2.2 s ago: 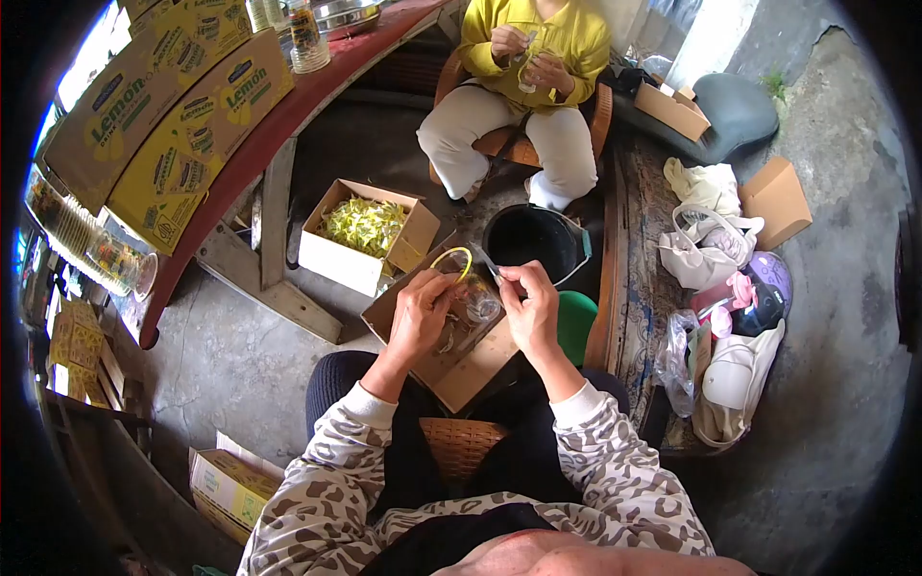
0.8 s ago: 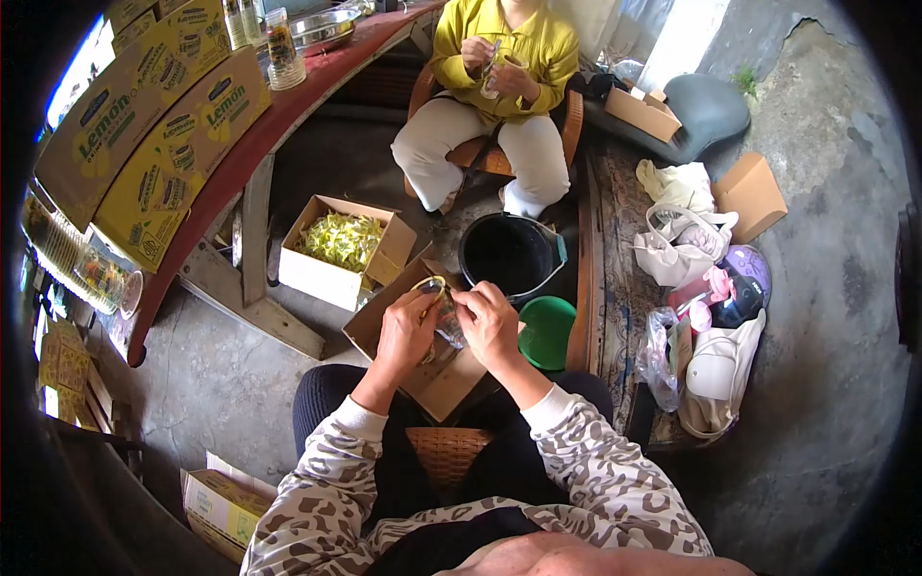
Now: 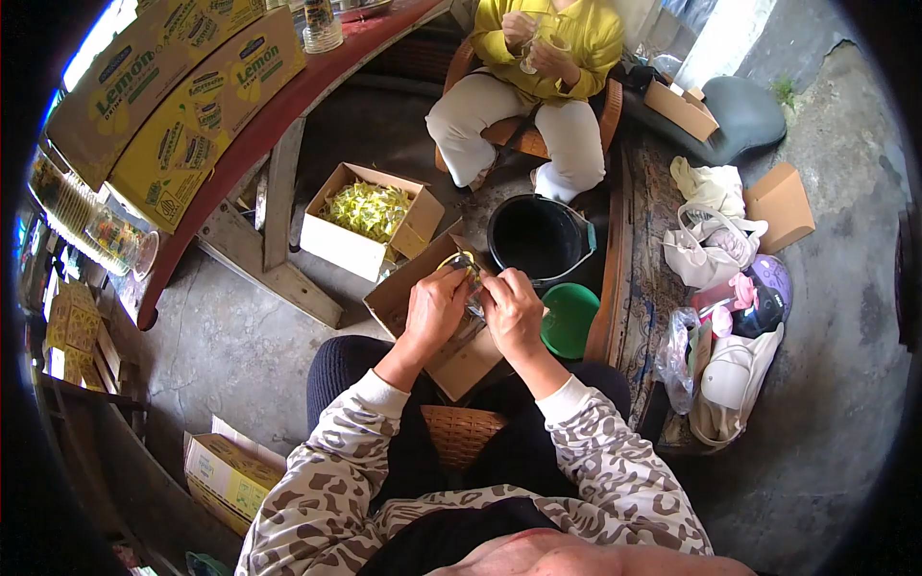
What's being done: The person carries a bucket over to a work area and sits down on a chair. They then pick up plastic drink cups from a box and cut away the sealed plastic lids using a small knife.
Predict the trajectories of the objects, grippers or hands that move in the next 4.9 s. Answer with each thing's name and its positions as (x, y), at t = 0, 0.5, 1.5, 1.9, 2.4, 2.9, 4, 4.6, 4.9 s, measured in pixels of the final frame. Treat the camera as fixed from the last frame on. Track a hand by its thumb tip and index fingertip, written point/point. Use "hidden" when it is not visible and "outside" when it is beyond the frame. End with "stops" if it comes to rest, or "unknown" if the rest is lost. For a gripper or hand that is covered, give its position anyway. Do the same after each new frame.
clear printed plastic cup: (465, 282) (471, 292) (474, 279) (474, 276) (472, 268) (502, 250) (513, 223) (281, 162) hidden
small knife: (480, 276) (488, 269) (496, 270) (496, 263) (512, 239) (547, 224) (548, 228) (518, 241) (513, 245)
left hand: (467, 281)/(467, 272) (473, 290)/(473, 281) (473, 291)/(479, 277) (472, 285)/(470, 272) (441, 250)/(448, 250) (473, 237)/(475, 236) (472, 223)/(476, 226) (250, 202)/(263, 197) (55, 248)/(58, 227)
right hand: (485, 291)/(483, 276) (492, 280)/(488, 268) (495, 277)/(499, 274) (499, 275)/(501, 270) (522, 259)/(523, 253) (553, 243)/(557, 239) (555, 247)/(559, 243) (529, 261)/(533, 255) (521, 265)/(526, 257)

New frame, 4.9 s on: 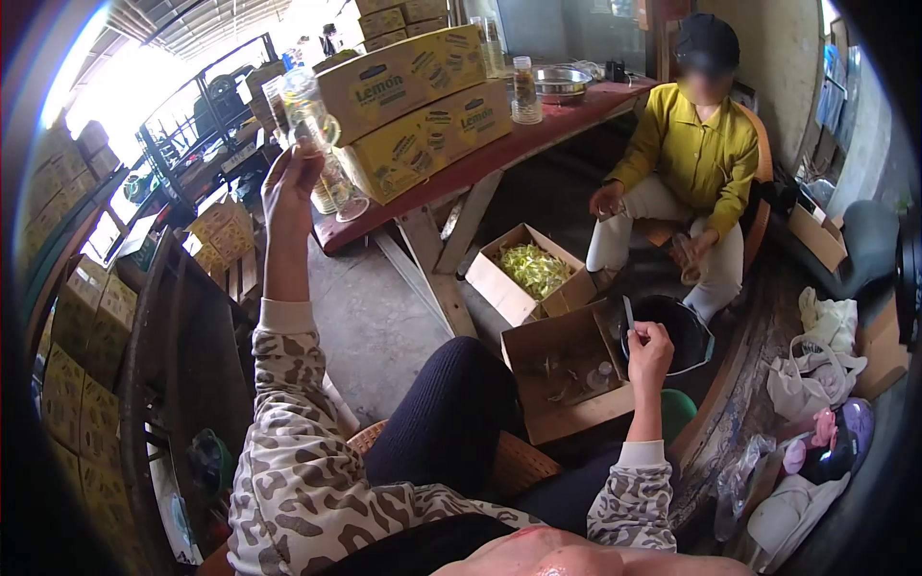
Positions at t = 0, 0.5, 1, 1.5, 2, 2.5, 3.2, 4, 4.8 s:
clear printed plastic cup: (307, 112) (307, 143) (330, 174) (323, 174) (321, 184) (320, 191) (347, 184) stops
small knife: (630, 314) (626, 318) (623, 317) (622, 317) (618, 322) (607, 319) (619, 319) (619, 342) (605, 361)
left hand: (299, 155)/(306, 146) (306, 172)/(311, 169) (326, 199)/(330, 199) (343, 192)/(307, 206) (340, 202)/(311, 205) (346, 209)/(315, 211) (508, 219)/(507, 202) (539, 358)/(540, 345) (538, 372)/(546, 366)
right hand: (631, 332)/(637, 326) (628, 337)/(634, 331) (627, 335)/(632, 330) (627, 335)/(631, 331) (622, 338)/(626, 333) (615, 337)/(618, 333) (624, 336)/(627, 333) (626, 355)/(628, 352) (615, 371)/(616, 369)

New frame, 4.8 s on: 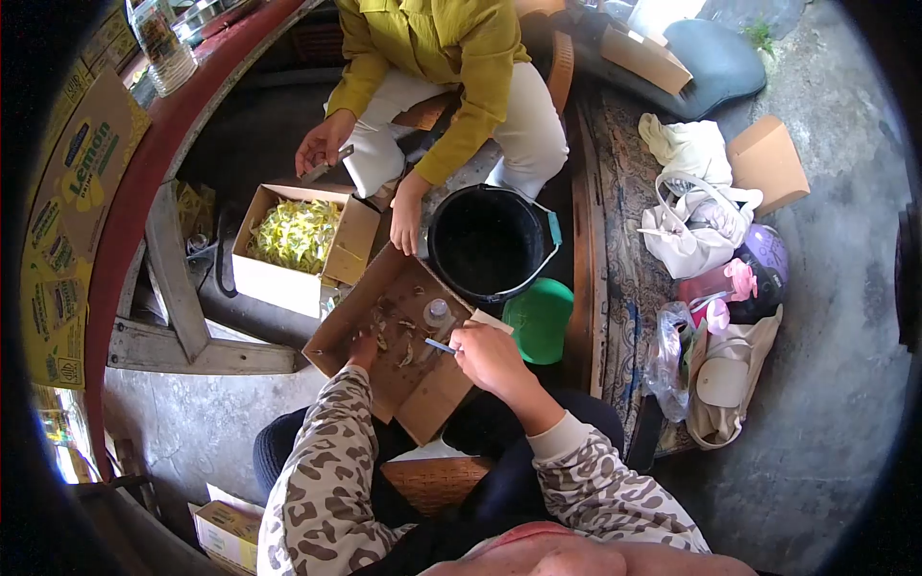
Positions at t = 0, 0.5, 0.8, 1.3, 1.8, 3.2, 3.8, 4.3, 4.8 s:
small knife: (439, 346) (448, 344) (488, 333) (540, 289) hidden hidden hidden hidden hidden
plastic cup with yellow lid: hidden (380, 331) (392, 326) (388, 363) (379, 354) (407, 344) (418, 360) (417, 364) (430, 365)
left hand: (372, 343)/(376, 329) (389, 329)/(378, 308) (410, 310)/(392, 291) (413, 369)/(374, 310) (404, 362)/(370, 313) (425, 356)/(407, 320) (443, 386)/(423, 339) (445, 392)/(432, 355) (451, 371)/(427, 352)
right hand: (460, 352)/(461, 348) (469, 346)/(468, 346) (506, 339)/(505, 335) (559, 299)/(553, 289) (651, 294)/(651, 290) (427, 342)/(433, 321) (427, 350)/(434, 340) (427, 349)/(427, 338) (443, 320)/(441, 321)

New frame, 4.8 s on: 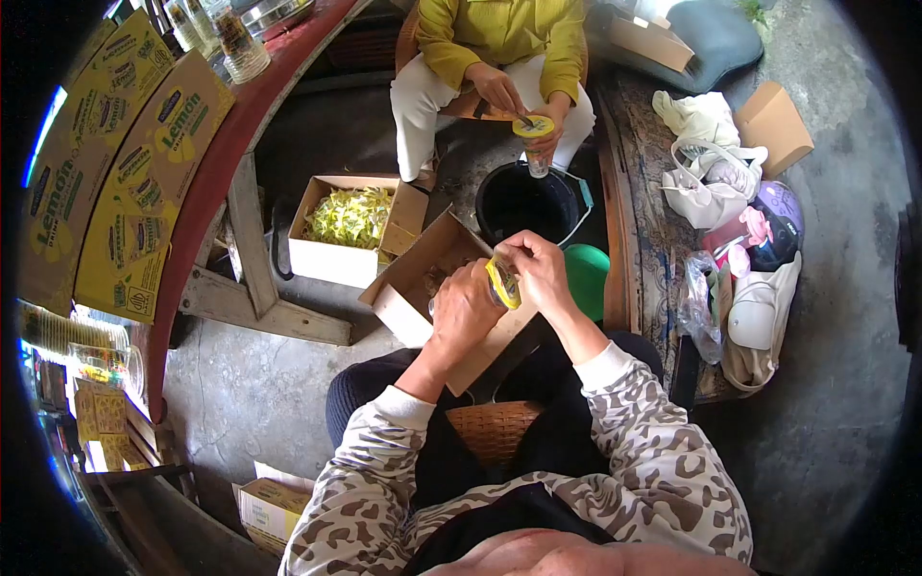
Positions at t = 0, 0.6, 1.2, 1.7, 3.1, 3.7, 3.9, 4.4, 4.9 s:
plastic cup with yellow lid: (493, 287) (500, 293) (471, 277) (390, 245) (374, 235) (462, 271) (484, 287) (486, 295) (488, 287)
left hand: (510, 291)/(489, 275) (511, 296)/(501, 276) (489, 286)/(465, 255) (423, 238)/(384, 226) (396, 241)/(358, 215) (478, 287)/(456, 256) (506, 301)/(494, 273) (498, 324)/(498, 292) (503, 312)/(497, 276)
right hand: (502, 248)/(500, 250) (532, 230)/(527, 232) (498, 264)/(506, 260) (507, 277)/(508, 275) (445, 237)/(440, 229) (470, 269)/(481, 250) (492, 281)/(500, 262) (493, 281)/(500, 276) (496, 266)/(506, 266)

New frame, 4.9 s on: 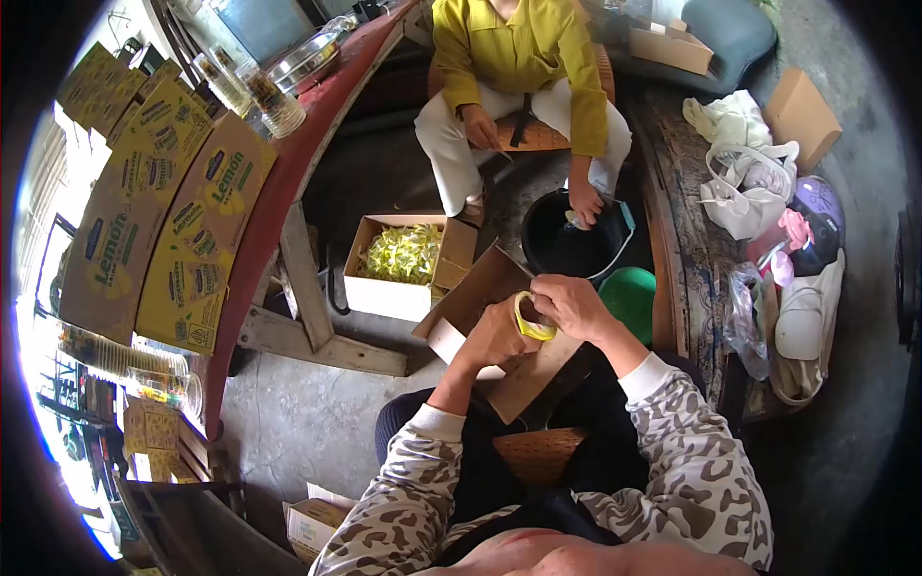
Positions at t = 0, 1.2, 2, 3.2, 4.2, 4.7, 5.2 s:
left hand: (542, 343)/(536, 308) (541, 324)/(518, 294) (548, 329)/(529, 308) (535, 321)/(510, 298) (540, 330)/(515, 308) (541, 332)/(519, 309) (542, 324)/(519, 301)
right hand: (533, 300)/(543, 299) (562, 268)/(552, 265) (529, 309)/(538, 298) (542, 290)/(546, 287) (535, 307)/(535, 301) (527, 306)/(533, 304) (533, 283)/(536, 288)

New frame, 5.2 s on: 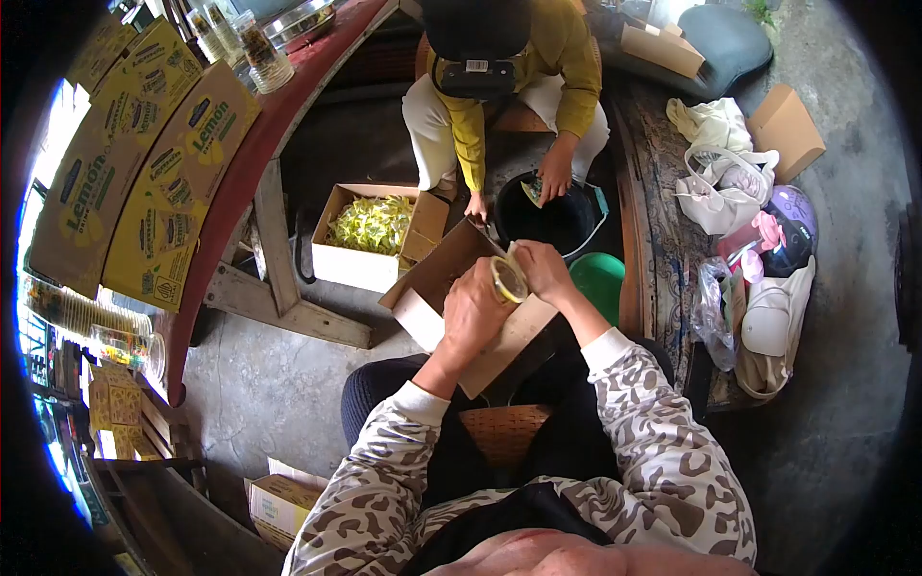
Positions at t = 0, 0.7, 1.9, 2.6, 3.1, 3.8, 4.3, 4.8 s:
plastic cup with yellow lid: (503, 282) (512, 297) (340, 233) (347, 230) (345, 234) (333, 236) (346, 236) (355, 238)
torn piece of yellow lid film: hidden (513, 256) (485, 290) (383, 231) hidden hidden hidden hidden
left hand: (515, 294)/(494, 269) (533, 320)/(519, 287) (362, 220)/(341, 217) (361, 214)/(338, 220) (360, 219)/(336, 223) (346, 214)/(338, 218) (350, 213)/(340, 215) (364, 215)/(351, 216)
right hand: (508, 253)/(510, 260) (515, 252)/(521, 259) (482, 291)/(476, 289) (385, 218)/(382, 211) (383, 205)/(380, 195) (379, 203)/(376, 195) (444, 292)/(445, 294) (426, 358)/(424, 361)

